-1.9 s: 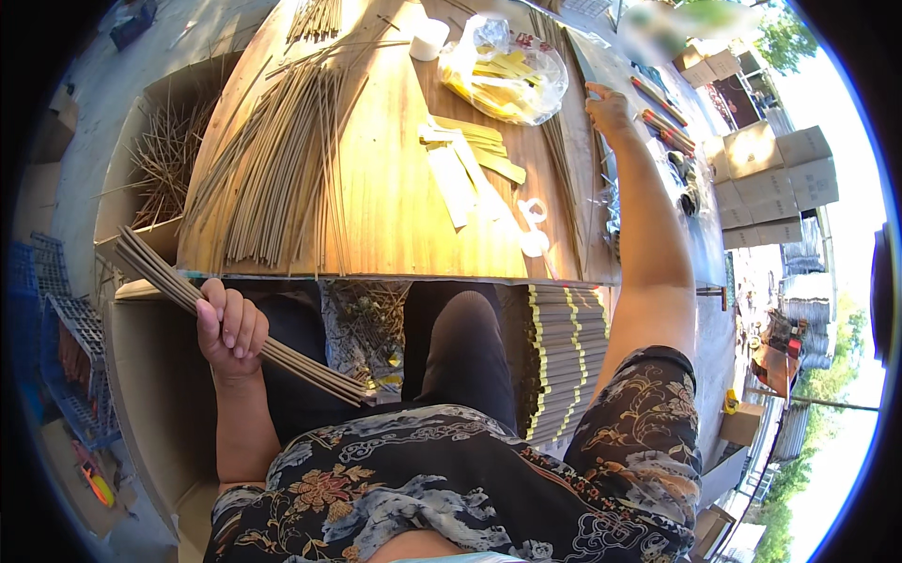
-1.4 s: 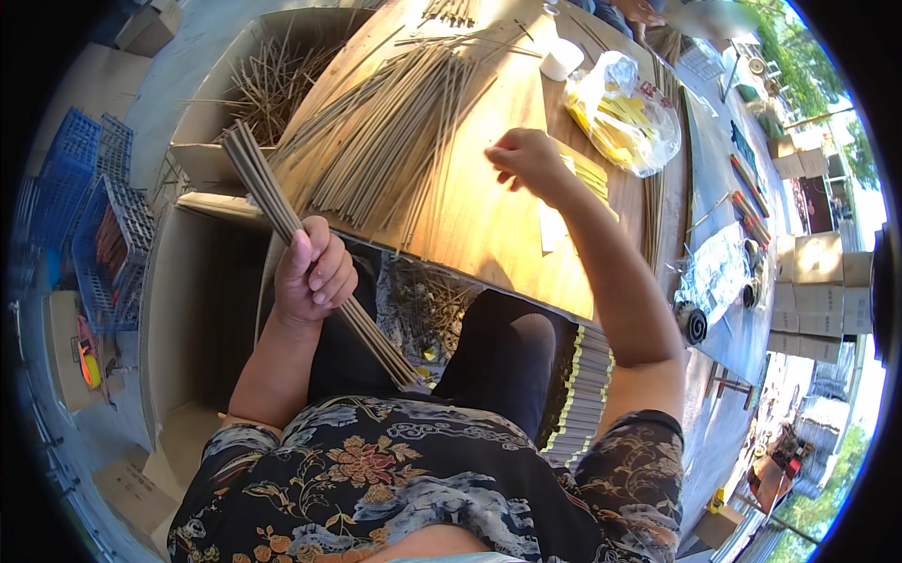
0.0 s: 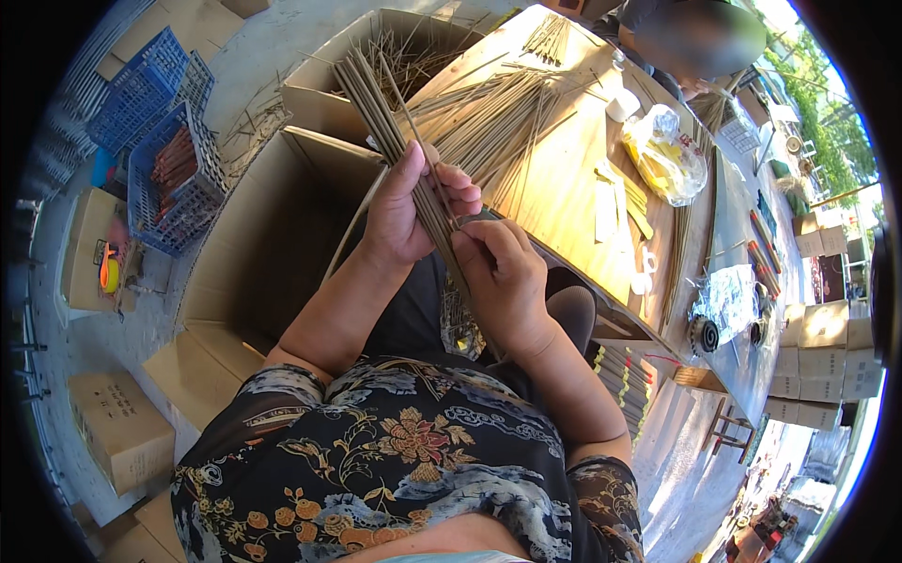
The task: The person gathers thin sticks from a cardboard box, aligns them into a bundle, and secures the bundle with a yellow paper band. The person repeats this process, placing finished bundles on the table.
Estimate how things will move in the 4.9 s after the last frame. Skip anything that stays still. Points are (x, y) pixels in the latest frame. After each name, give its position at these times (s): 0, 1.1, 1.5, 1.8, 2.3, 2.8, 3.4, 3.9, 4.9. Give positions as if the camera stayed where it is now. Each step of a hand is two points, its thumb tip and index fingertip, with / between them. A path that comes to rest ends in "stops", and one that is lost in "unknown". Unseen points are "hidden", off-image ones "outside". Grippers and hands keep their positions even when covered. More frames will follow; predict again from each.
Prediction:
bundle of thin brown sticks: (420, 194) (387, 202) (401, 208) (440, 205) (441, 209) (435, 212) (398, 188) (397, 180) (418, 218)
left hand: (401, 145)/(435, 162) (321, 115)/(347, 146) (371, 130)/(398, 174) (446, 162)/(464, 197) (460, 141)/(458, 177) (438, 139)/(440, 183) (348, 100)/(357, 136) (370, 112)/(384, 141) (386, 130)/(403, 166)
right hand: (460, 243)/(468, 232) (575, 263)/(524, 247) (529, 275)/(524, 244) (439, 297)/(469, 287) (440, 293)/(462, 297) (436, 287)/(456, 295) (451, 296)/(467, 300) (532, 184)/(541, 192) (463, 298)/(455, 268)

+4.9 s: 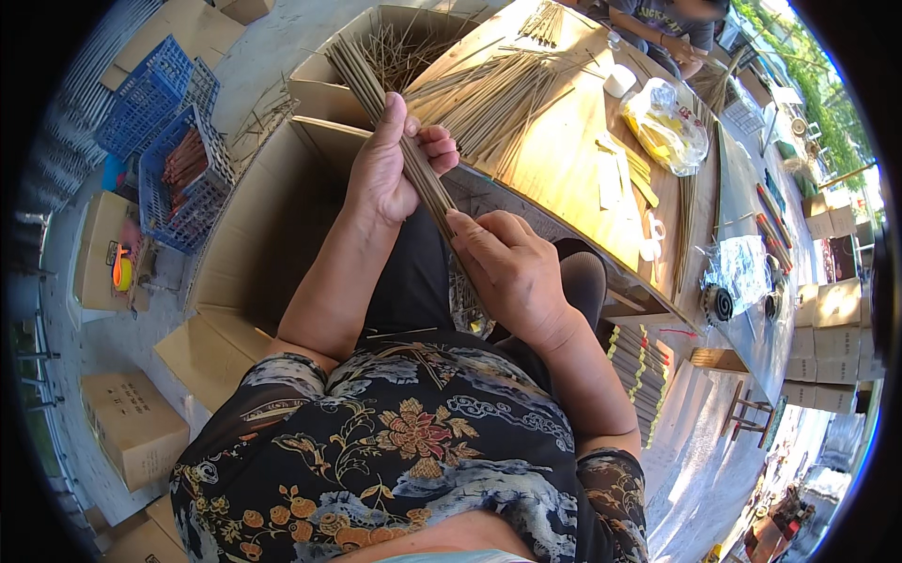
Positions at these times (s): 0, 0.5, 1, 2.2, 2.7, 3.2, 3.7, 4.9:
bundle of thin brown sticks: (420, 173) (411, 157) (403, 165) (394, 172) (619, 80) (608, 96) (595, 86) (588, 94)
left hand: (387, 96)/(404, 130) (409, 101)/(414, 132) (385, 87)/(401, 124) (329, 84)/(358, 113) (701, 72)/(673, 74) (660, 110)/(641, 108) (649, 68)/(629, 78) (635, 98)/(616, 108)
right hand: (466, 249)/(457, 216) (436, 254)/(462, 219) (426, 255)/(455, 261) (457, 241)/(481, 238) (561, 129)/(570, 129) (561, 134)/(564, 131) (555, 127)/(559, 138) (555, 128)/(561, 124)

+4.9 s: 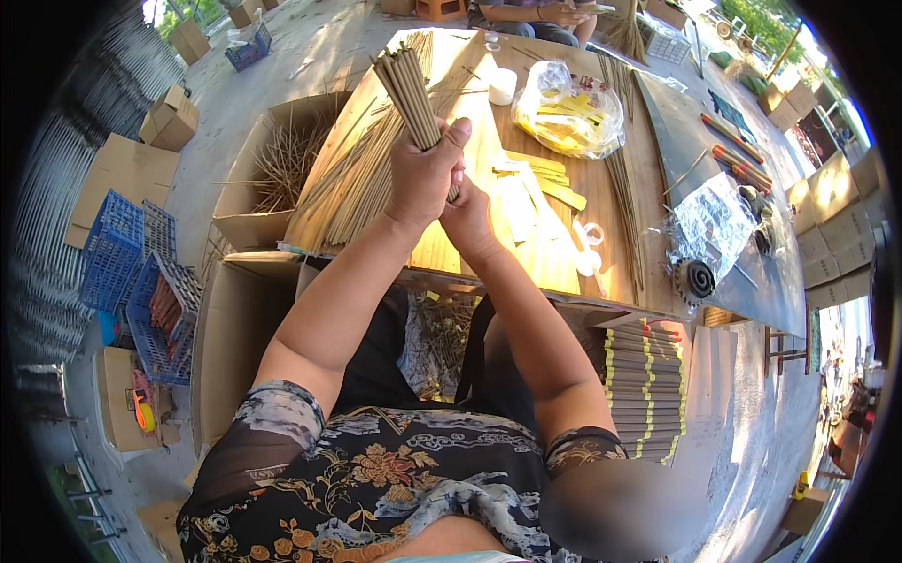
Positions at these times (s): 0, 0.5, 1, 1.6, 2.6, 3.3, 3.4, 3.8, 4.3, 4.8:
bundle of thin brown sticks: (431, 144) (392, 154) (364, 187) (380, 308) (437, 295) (430, 309) (423, 317) (415, 335) (408, 353) (400, 363)
left hand: (467, 127)/(455, 149) (434, 134)/(421, 162) (406, 186)/(404, 190) (424, 348)/(413, 343) (441, 335)/(425, 325) (430, 330)/(418, 309) (432, 329)/(418, 312) (435, 360)/(425, 338) (421, 371)/(416, 355) (380, 360)/(409, 374)
right hand: (424, 192)/(433, 182) (412, 227)/(419, 222) (390, 267)/(405, 250) (358, 305)/(361, 221) (442, 222)/(448, 264) (441, 237)/(452, 284) (434, 242)/(445, 286) (431, 265)/(441, 308) (431, 264)/(436, 298) (412, 272)/(418, 309)

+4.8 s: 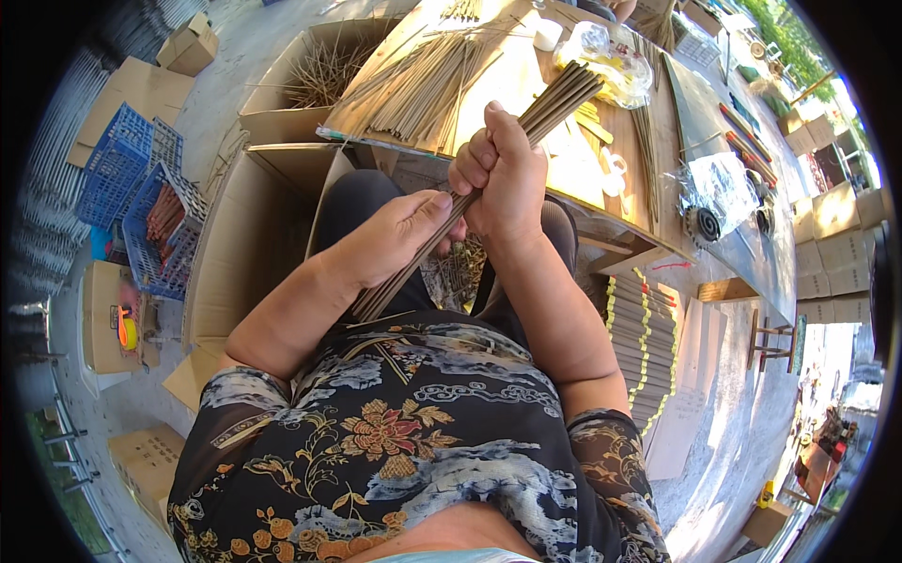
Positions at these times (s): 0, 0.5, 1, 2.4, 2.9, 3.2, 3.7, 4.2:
bundle of thin brown sticks: (465, 197) (459, 200) (458, 199) hidden (427, 133) (438, 136) (453, 153) (439, 187)
yellow paper band: hidden hidden hidden (532, 168) (494, 158) (461, 190) (461, 193) (442, 212)
left hand: (446, 191)/(461, 224) (467, 230)/(460, 230) (470, 230)/(459, 219) unknown
right hand: (498, 108)/(498, 141) (488, 113)/(490, 148) (496, 112)/(495, 145) (518, 191)/(531, 172) (513, 181)/(509, 179) (477, 211)/(474, 202) (458, 207)/(461, 189) (446, 217)/(447, 228)

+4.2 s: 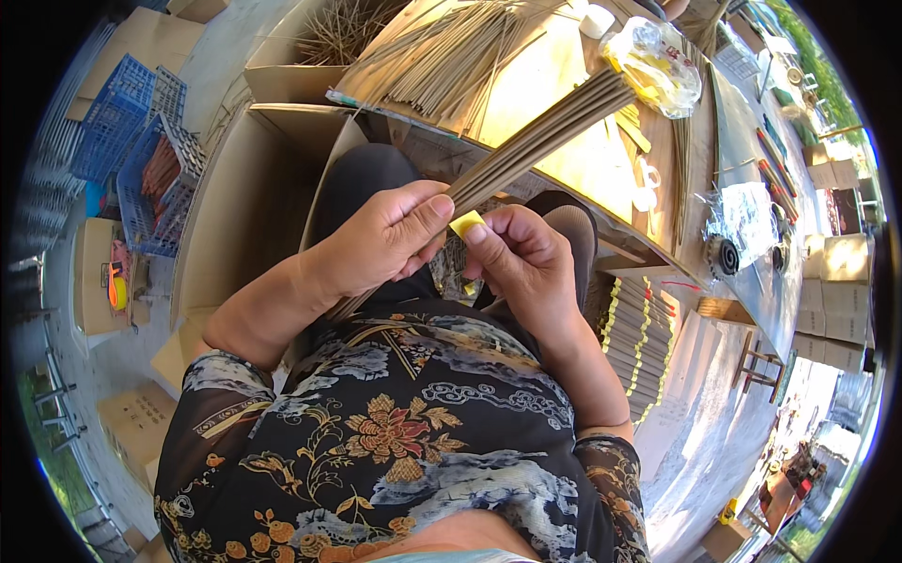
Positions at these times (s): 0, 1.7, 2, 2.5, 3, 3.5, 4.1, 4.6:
bundle of thin brown sticks: (468, 193) (478, 216) (476, 217) (474, 208) (476, 209) (479, 212) (484, 216) (498, 233)
yellow paper band: (468, 225) (469, 236) (467, 234) (459, 224) (466, 225) (466, 228) (457, 209) (454, 218)
left hand: (446, 196)/(467, 213) (452, 225)/(476, 234) (448, 219)/(471, 247) (445, 214)/(472, 231) (450, 215)/(475, 236) (453, 219)/(475, 230) (460, 232)/(471, 203) (468, 244)/(493, 207)
right hand: (473, 234)/(471, 243) (462, 238)/(473, 259) (460, 239)/(472, 260) (464, 231)/(475, 211) (459, 241)/(481, 256) (463, 241)/(489, 249) (468, 248)/(477, 263) (483, 265)/(468, 247)

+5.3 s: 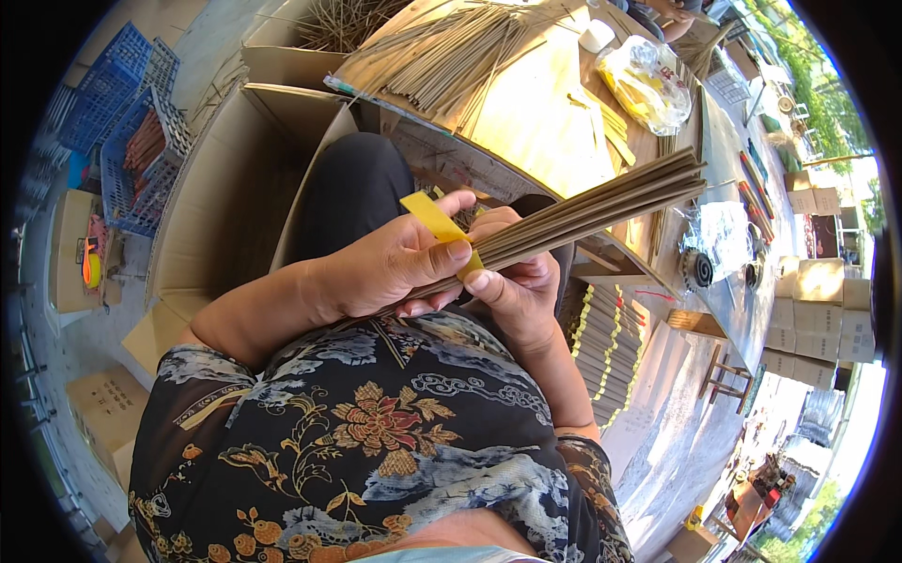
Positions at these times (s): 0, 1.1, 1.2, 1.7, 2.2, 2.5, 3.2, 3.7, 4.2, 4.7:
bundle of thin brown sticks: (500, 248) (505, 233) (507, 235) (510, 232) (508, 226) (504, 202) (501, 195) (495, 196) (496, 204) (518, 202)
yellow paper band: (445, 231) (449, 233) (452, 237) (458, 241) (469, 247) (474, 234) (480, 216) (475, 207) (472, 214) (484, 229)
left hand: (464, 242)/(475, 220) (472, 248)/(475, 234) (474, 250)/(475, 234) (470, 256)/(480, 224) (452, 252)/(482, 207) (455, 222)/(483, 184) (456, 217)/(479, 175) (461, 228)/(483, 181) (475, 239)/(493, 215) (481, 211)/(484, 230)
right hand: (473, 280)/(471, 250) (482, 231)/(479, 226) (482, 232)/(481, 226) (481, 230)/(481, 226) (491, 217)/(481, 226) (495, 197)/(480, 206) (475, 220)/(482, 191) (476, 223)/(480, 196) (471, 246)/(491, 196) (596, 147)/(551, 121)

